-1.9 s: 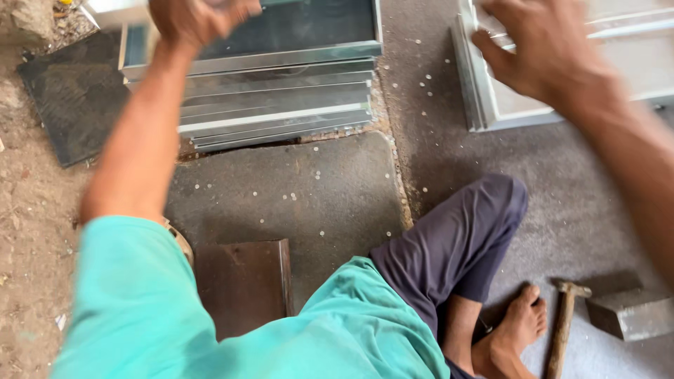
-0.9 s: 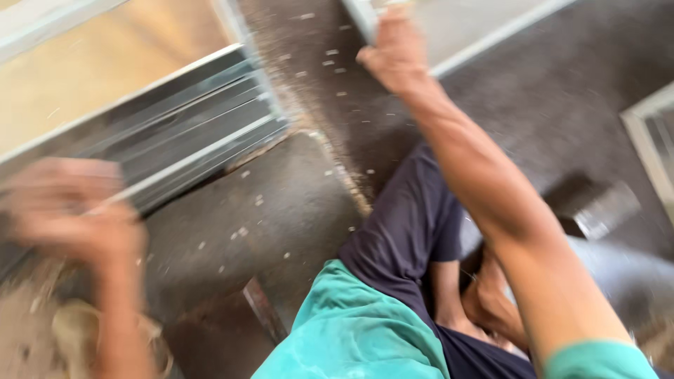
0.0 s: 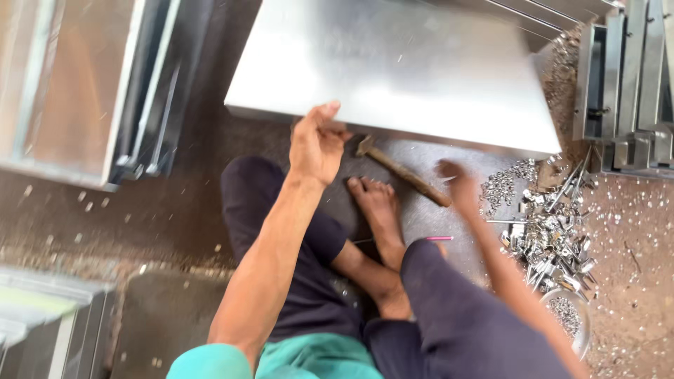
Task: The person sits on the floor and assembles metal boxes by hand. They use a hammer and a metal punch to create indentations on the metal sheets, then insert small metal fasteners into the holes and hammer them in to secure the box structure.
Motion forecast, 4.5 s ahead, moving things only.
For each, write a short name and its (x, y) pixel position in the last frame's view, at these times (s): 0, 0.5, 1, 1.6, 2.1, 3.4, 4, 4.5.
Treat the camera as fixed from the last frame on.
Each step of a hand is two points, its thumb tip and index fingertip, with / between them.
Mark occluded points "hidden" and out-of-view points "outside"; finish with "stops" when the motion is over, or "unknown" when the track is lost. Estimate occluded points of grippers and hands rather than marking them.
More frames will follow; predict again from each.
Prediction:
flat metal box lid: (390, 68) (457, 73) (421, 84) (392, 101) (366, 76) (404, 104) stops
small wooden-handled hammer: (400, 171) (400, 171) (400, 171) (400, 171) (400, 171) (500, 240) (511, 265) (490, 287)
rectangular steel anvil block: (422, 98) (433, 99) (417, 137) hidden hidden hidden hidden hidden
left hand: (326, 103)/(328, 108) (422, 25)/(421, 29) (377, 89)/(379, 88) (349, 133)/(344, 124) (331, 121)/(330, 116) (490, 214)/(498, 208) (463, 220)/(465, 216) (466, 213)/(473, 213)
right hand: (425, 183)/(440, 162) (413, 112)/(451, 91) (445, 165)/(461, 145) (459, 201)/(464, 198) (467, 188)/(465, 187) (486, 241)/(499, 231) (489, 290)/(491, 281) (474, 311)/(483, 302)

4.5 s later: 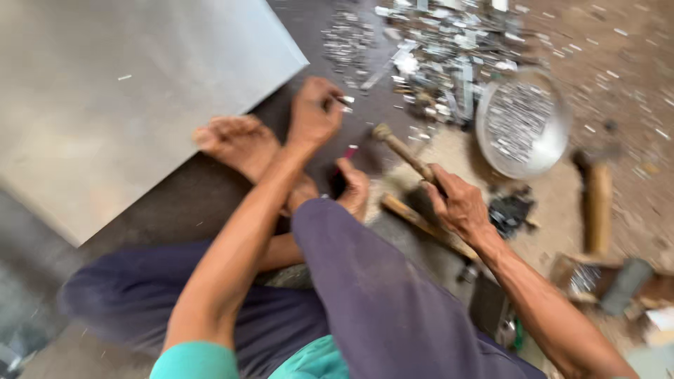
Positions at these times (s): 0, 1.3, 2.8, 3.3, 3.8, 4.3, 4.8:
small wooden-handled hammer: (411, 160) (340, 173) stops
sliding latch bolt with hasp: (388, 65) (434, 51) (114, 129) (141, 83) (170, 143) (162, 126) (137, 103)
small metal bolt guide bracket: (343, 102) (376, 89) (197, 110) (197, 90) (255, 142) (248, 129) (197, 91)
small metal bolt guide bracket: hidden hidden (143, 111) (130, 93) (171, 61) (195, 98) (174, 70)
small metal latch staple: hidden hidden (198, 50) (198, 50) (182, 67) (165, 85) (255, 102)
left hand: (335, 101)/(342, 92) (376, 52)/(383, 68) (177, 123)/(156, 105) (178, 100)/(165, 91) (167, 64)/(166, 54) (153, 101)/(116, 66) (193, 130)/(183, 122)
right hand: (425, 184)/(430, 164) (458, 62)/(465, 44) (222, 111)/(226, 106) (233, 89)/(233, 93) (250, 120)/(243, 125) (240, 102)/(235, 115) (201, 111)/(186, 103)

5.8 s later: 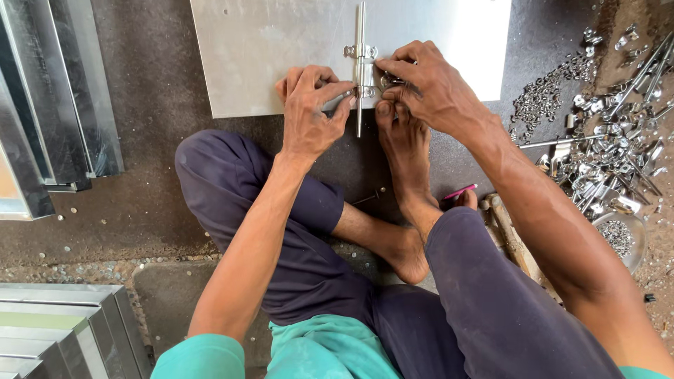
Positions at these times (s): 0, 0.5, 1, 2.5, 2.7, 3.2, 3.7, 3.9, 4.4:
sliding latch bolt with hasp: (364, 74) (367, 78) (378, 87) (361, 80) stops
small metal bolt guide bracket: (361, 52) (366, 52) (376, 33) hidden hidden hidden hidden hidden hidden
pink marker pen: (459, 192) (459, 192) (459, 192) (374, 96) (375, 98) (355, 99) (407, 39) (407, 39) (387, 39)
left hand: (351, 102)/(351, 87) (361, 51)/(346, 35) (374, 61)/(357, 35) (363, 79)/(340, 83) (365, 79)/(341, 79) (368, 77)/(340, 84) (368, 80)/(341, 64) (367, 81)/(343, 62) (367, 80)/(347, 50)
right hand: (394, 90)/(380, 64) (407, 88)/(383, 65) (477, 113)/(483, 93) (376, 101)/(373, 89) (373, 101)/(372, 92) (351, 106)/(350, 95) (383, 22)/(392, 38) (379, 20)/(396, 42) (352, 27)/(372, 43)

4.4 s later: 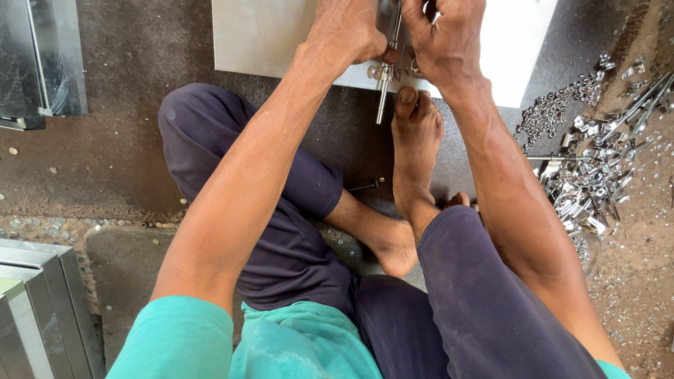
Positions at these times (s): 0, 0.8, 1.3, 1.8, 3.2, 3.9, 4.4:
flat metal box lid: (381, 34) (381, 34) (381, 34) (381, 34) (381, 34) (435, 19) (413, 48)
sliding latch bolt with hasp: (392, 55) (380, 56) (381, 58) (386, 61) hidden outside outside
small metal bolt guide bracket: (384, 73) (371, 73) hidden hidden hidden (201, 15) (201, 15)
small metal latch staple: (418, 66) (418, 66) (415, 63) (418, 63) (500, 126) (510, 135) (510, 135)
pink marker pen: (434, 15) (448, 77) (448, 74) (433, 77) (482, 136) stops
left hand: (391, 55)/(378, 16) (382, 47)/(357, 1) (408, 74)/(414, 45) (412, 74)/(415, 52) unknown
right hand: outside/(416, 15) (443, 53)/(429, 63) (445, 79)/(448, 66) (435, 80)/(435, 72) (487, 122)/(496, 119) (578, 63)/(562, 90) (524, 100)/(517, 104)

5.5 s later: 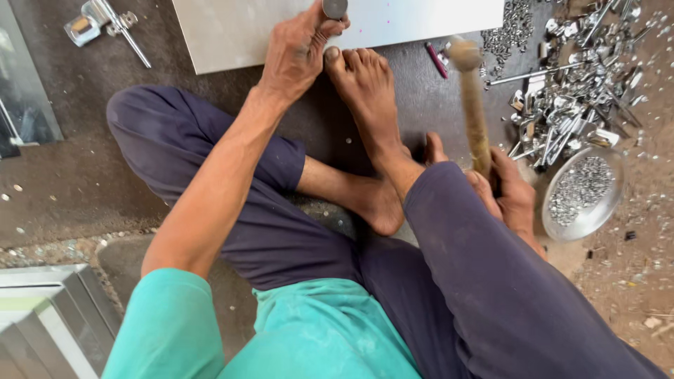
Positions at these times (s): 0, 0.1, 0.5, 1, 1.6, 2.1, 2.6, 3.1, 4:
small wooden-handled hammer: (475, 124) (447, 116) (415, 65) (439, 59) (458, 68) (479, 65) (487, 63) (496, 76) (510, 57)
steel punch: (335, 11) (338, 8) (342, 16) (350, 14) (360, 3) (376, 5) (376, 3) (386, 13) outside
left hand: (341, 22)/(342, 4) (341, 22)/(340, 6) (341, 24)/(342, 2) (347, 9)/(351, 0) (364, 5)/outside outside outside (384, 4)/(386, 5) (239, 4)/outside
right hand: (350, 102)/(352, 86) (376, 115)/(381, 98) (451, 125)/(451, 94) (453, 120)/(457, 94) (465, 119)/(478, 86) (485, 123)/(482, 122) (489, 104)/(490, 93) (499, 114)/(493, 98) (497, 48)/(496, 70)

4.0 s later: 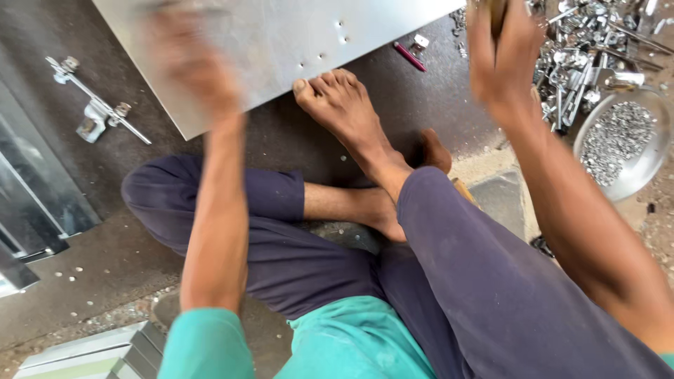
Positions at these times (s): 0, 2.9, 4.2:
small wooden-handled hammer: (497, 16) (389, 16) (419, 100)
sliding latch bolt with hasp: (99, 104) (99, 104) (115, 92)
small metal bolt guide bracket: (65, 71) (65, 71) (98, 41)
steel punch: (184, 11) outside hidden
left hand: (201, 40)/(166, 7) outside (125, 121)/(103, 110)
right hand: (476, 12)/(482, 36) (399, 74)/(404, 69) (487, 17)/(493, 6)

